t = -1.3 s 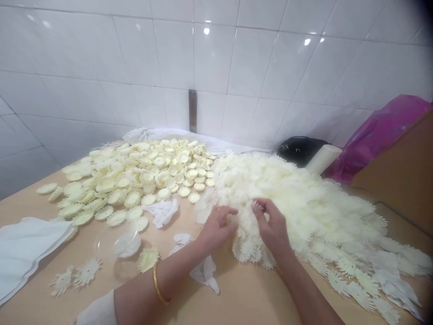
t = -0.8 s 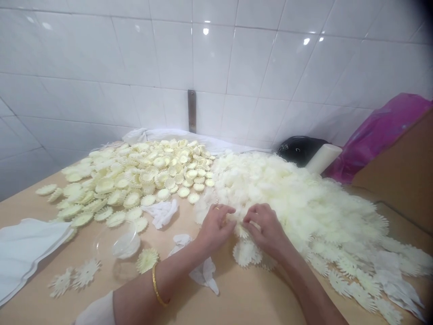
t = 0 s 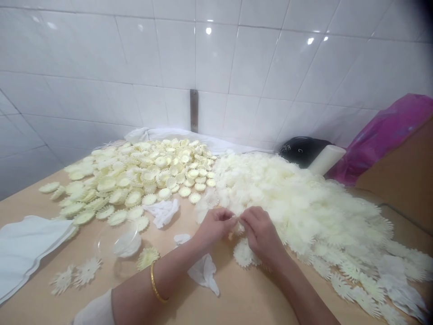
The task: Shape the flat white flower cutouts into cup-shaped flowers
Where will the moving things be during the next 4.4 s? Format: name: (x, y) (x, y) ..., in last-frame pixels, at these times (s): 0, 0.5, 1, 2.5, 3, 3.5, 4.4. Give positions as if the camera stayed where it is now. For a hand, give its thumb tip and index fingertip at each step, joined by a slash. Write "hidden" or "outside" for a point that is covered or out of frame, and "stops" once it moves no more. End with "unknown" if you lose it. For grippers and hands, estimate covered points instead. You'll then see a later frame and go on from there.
left hand: (240, 222)/(234, 225) (235, 214)/(227, 223) (236, 212)/(235, 224) (242, 220)/(237, 224) (238, 217)/(230, 225) (235, 211)/(228, 227) (238, 219)/(232, 224)
right hand: (247, 220)/(243, 228) (241, 221)/(238, 224) (240, 219)/(243, 230) (244, 213)/(245, 218) (246, 214)/(240, 214) (240, 217)/(241, 227) (244, 213)/(244, 220)

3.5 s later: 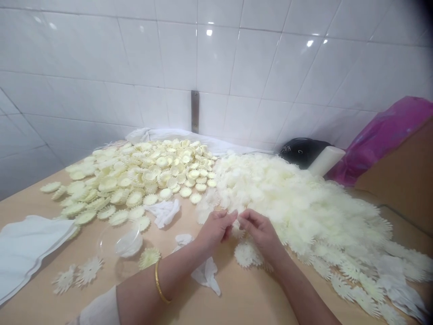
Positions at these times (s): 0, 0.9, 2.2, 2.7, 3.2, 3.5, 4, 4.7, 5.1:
small cream flower cutout stack: (237, 225) (238, 221) (228, 209) (230, 215) (233, 214) (233, 217) (233, 216) (233, 221) (231, 216)
left hand: (237, 212)/(229, 228) (239, 219)/(233, 224) (229, 202)/(231, 210) (234, 212)/(227, 216) (234, 209)/(226, 220) (235, 208)/(228, 219) (238, 215)/(229, 224) (241, 220)/(235, 229) (235, 213)/(228, 223)
right hand: (241, 218)/(243, 227) (246, 213)/(245, 221) (235, 213)/(226, 209) (246, 204)/(242, 204) (238, 209)/(235, 207) (238, 210)/(239, 219) (238, 211)/(237, 218) (260, 196)/(263, 209) (245, 206)/(245, 211)

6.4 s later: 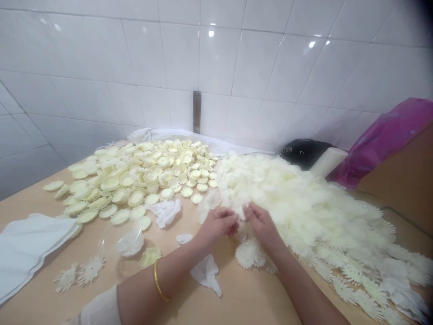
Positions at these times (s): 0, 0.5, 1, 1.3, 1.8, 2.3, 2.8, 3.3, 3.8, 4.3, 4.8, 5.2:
left hand: (239, 215)/(237, 223) (238, 219)/(234, 219) (240, 215)/(236, 222) (238, 215)/(229, 222) (234, 207)/(230, 219) (239, 214)/(229, 220) (240, 217)/(234, 223) (240, 215)/(233, 229) (238, 214)/(231, 223) (234, 211)/(229, 218) (233, 209)/(225, 218) (236, 212)/(228, 221)
right hand: (244, 207)/(252, 220) (245, 205)/(251, 221) (242, 209)/(243, 215) (245, 208)/(244, 210) (237, 213)/(238, 222) (244, 210)/(244, 217) (244, 209)/(249, 216) (265, 201)/(266, 211) (255, 202)/(256, 211) (245, 211)/(240, 212) (240, 214)/(237, 215) (240, 216)/(236, 222)

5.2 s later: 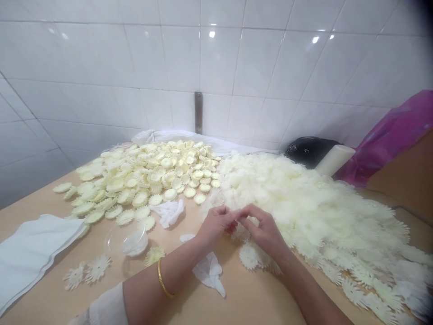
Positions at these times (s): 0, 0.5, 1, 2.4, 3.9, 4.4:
left hand: (239, 212)/(231, 221) (243, 216)/(236, 225) (240, 217)/(234, 221) (240, 217)/(238, 221) (208, 193)/(208, 201) (146, 278)/(154, 269)
right hand: (243, 216)/(239, 222) (260, 207)/(258, 211) (261, 201)/(264, 202) (257, 207)/(253, 209) (238, 223)/(238, 214) (238, 225)/(239, 219)

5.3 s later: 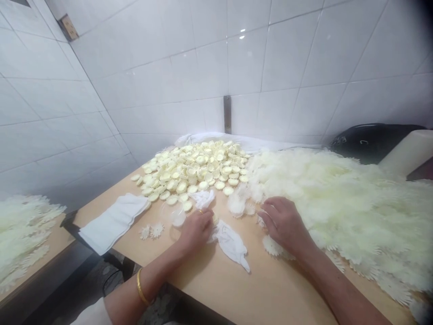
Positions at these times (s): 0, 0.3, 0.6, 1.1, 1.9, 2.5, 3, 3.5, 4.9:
crumpled white cloth strip: (231, 243) (227, 245) (231, 247) (236, 251) stops
small cream flower cutout stack: hidden hidden hidden hidden hidden hidden hidden (284, 195) (270, 198)
left hand: (210, 223)/(211, 230) (206, 222)/(208, 223) (210, 224)/(209, 226) (210, 220)/(206, 223) (225, 200)/(221, 208) (208, 208)/(216, 212) (216, 191)/(223, 195) (276, 198)/(278, 201) (268, 205)/(276, 204)
right hand: (262, 212)/(261, 212) (262, 213)/(260, 214) (261, 214)/(259, 215) (261, 213)/(260, 216) (261, 214)/(259, 217) (261, 213)/(260, 218) (264, 209)/(261, 214) (285, 190)/(288, 205) (272, 196)/(274, 216)

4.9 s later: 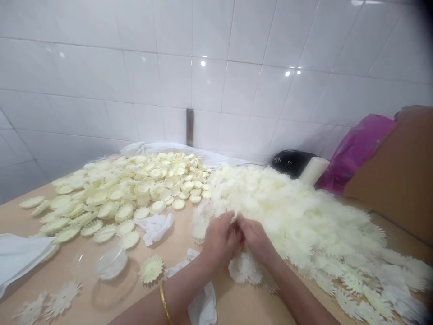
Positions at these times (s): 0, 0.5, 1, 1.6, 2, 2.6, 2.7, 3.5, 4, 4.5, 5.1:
small cream flower cutout stack: (235, 218) (233, 216) (232, 215) (235, 219) (234, 222) (238, 222) (238, 220) (238, 228) (231, 224) (236, 219) (240, 224)
left hand: (234, 226)/(241, 224) (240, 218)/(241, 224) (234, 217)/(239, 218) (237, 225)/(238, 215) (230, 223)/(234, 231) (233, 217)/(231, 205) (235, 216)/(233, 208) (238, 224)/(237, 225) (231, 211)/(233, 221) (233, 217)/(233, 229) (236, 224)/(243, 220)
right hand: (238, 216)/(241, 238) (240, 218)/(231, 217) (243, 224)/(232, 215) (240, 221)/(240, 224) (237, 223)/(241, 229) (242, 217)/(242, 221) (241, 216)/(242, 220) (240, 223)/(240, 231) (247, 217)/(243, 221) (246, 212)/(249, 226) (246, 215)/(250, 231)

